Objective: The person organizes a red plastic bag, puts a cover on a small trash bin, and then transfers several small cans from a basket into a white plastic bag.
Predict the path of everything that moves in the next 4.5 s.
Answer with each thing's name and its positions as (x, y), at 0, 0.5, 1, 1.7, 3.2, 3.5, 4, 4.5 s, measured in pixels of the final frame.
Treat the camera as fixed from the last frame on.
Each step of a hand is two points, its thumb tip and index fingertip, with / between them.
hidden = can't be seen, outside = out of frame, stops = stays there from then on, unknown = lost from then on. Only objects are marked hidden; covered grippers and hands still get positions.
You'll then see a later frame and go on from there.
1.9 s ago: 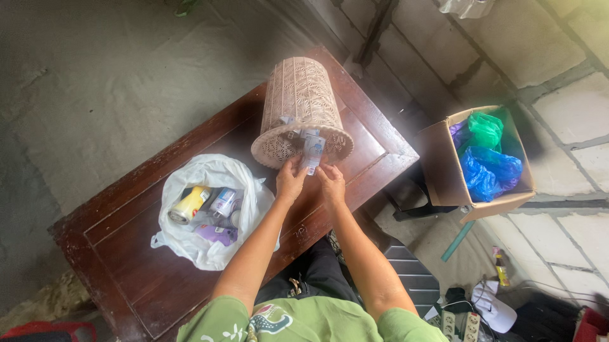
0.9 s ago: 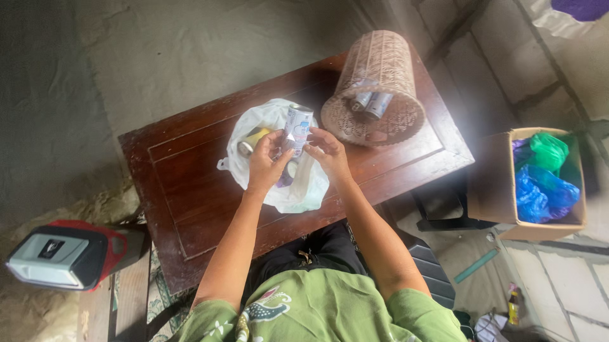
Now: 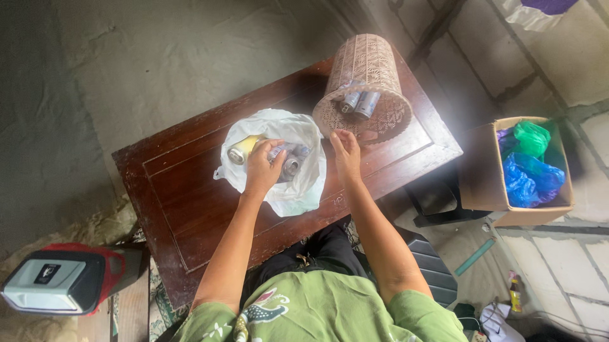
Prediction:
pink lattice basket: (364, 90) (364, 90) (364, 90) (364, 90) (364, 90) (357, 91) (360, 93) (356, 101)
small white and blue can: (291, 162) (281, 173) stops
small white and blue can: (367, 105) (367, 105) (367, 105) (370, 112) (351, 129) (350, 129) (348, 136) (338, 146)
left hand: (284, 152)/(281, 142) (335, 131)/(335, 120) (362, 116)/(359, 111) (360, 111)/(362, 107) (351, 140)/(341, 129) (349, 142)/(339, 130) (344, 150)/(336, 135) (332, 163)/(326, 144)
right hand: (334, 136)/(334, 133) (381, 139)/(372, 135) (385, 124)/(376, 122) (380, 120)/(370, 123) (366, 141)/(371, 138) (368, 140)/(375, 137) (365, 149)/(369, 146) (353, 144)/(349, 141)

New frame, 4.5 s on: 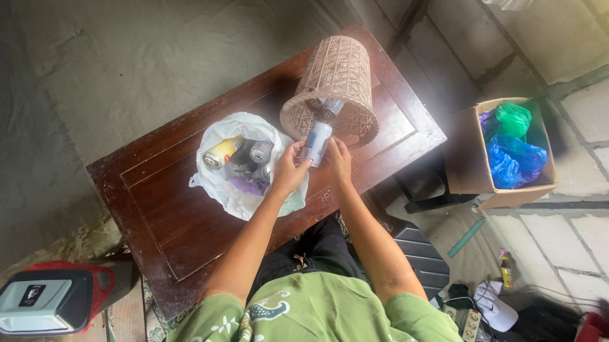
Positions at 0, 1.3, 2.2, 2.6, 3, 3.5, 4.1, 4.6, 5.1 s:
white plastic bag: (245, 165) (247, 173) (254, 171) (229, 167) stops
pink lattice basket: (333, 92) (333, 92) (333, 92) (333, 92) (336, 98) (338, 85) (340, 74) (335, 76) (334, 81)
small white and blue can: (316, 143) (235, 166) stops
left hand: (311, 161)/(304, 142) (208, 185)/(197, 173) (222, 153)/(206, 137) (273, 135)/(262, 117) (300, 105)/(288, 91) (311, 98)/(300, 102) (304, 114)/(289, 102) (302, 89)/(284, 89) (299, 110)/(275, 107)
right hand: (331, 140)/(328, 136) (270, 144)/(274, 139) (299, 133)/(309, 123) (355, 133)/(374, 129) (387, 133)/(383, 133) (376, 117)/(372, 111) (381, 121)/(378, 114) (386, 119)/(373, 114) (377, 120)/(374, 115)

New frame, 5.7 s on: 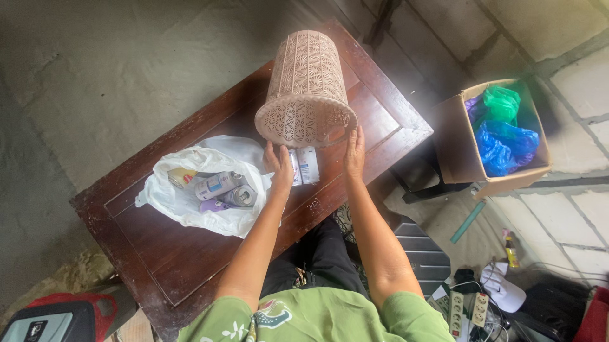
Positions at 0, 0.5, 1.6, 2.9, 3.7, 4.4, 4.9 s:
small white can with red logo: (294, 167) (294, 167) (304, 172) (146, 273) (132, 237) (31, 321) (31, 321)
small white and blue can: (308, 165) (308, 165) (324, 169) (167, 262) (154, 223) (95, 279) (95, 279)
left hand: (283, 147)/(269, 141) (293, 156)/(283, 150) (307, 175)/(284, 159) (234, 189)/(201, 168) (213, 205)/(177, 189) (172, 215)/(156, 195) (176, 213)/(139, 197)
right hand: (354, 131)/(360, 124) (351, 146)/(354, 140) (319, 171)/(324, 161) (261, 173)/(266, 159) (227, 186)/(240, 171) (251, 162)/(234, 146) (241, 176)/(230, 161)

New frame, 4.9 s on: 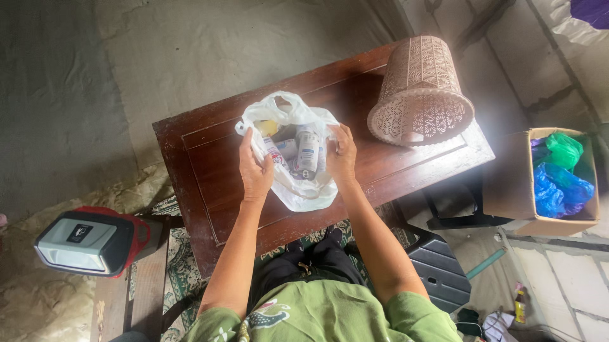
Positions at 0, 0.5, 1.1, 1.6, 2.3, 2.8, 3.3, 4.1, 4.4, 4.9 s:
white plastic bag: (293, 152) (288, 157) (294, 160) (302, 158) (299, 158) (284, 152) (283, 152) (285, 152) (284, 147) (285, 166)
left hand: (268, 156)/(249, 130) (278, 152)/(257, 126) (265, 148)/(248, 130) (286, 164)/(277, 149) (268, 148)/(265, 150) (245, 133)/(246, 133) (235, 139)/(237, 140) (270, 170)/(261, 159) (257, 161)/(246, 144) (273, 159)/(266, 146)
right hand: (330, 142)/(327, 125) (331, 148)/(345, 123) (339, 144)/(338, 140) (337, 132)/(339, 125) (333, 139)/(335, 138) (310, 135)/(330, 108) (322, 105)/(320, 109) (327, 111)/(333, 98) (307, 131)/(309, 114) (291, 143)/(308, 122)

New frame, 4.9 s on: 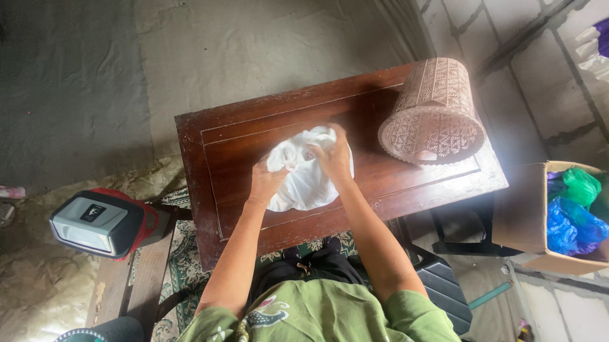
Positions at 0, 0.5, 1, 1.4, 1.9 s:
left hand: (293, 163)/(287, 150) (285, 149)/(285, 136) (295, 148)/(297, 137) (301, 146)/(304, 134) (304, 154)/(304, 140)
right hand: (312, 150)/(331, 131) (338, 136)/(340, 126) (353, 136)/(340, 135) (329, 142)/(331, 138) (319, 140)/(317, 144)

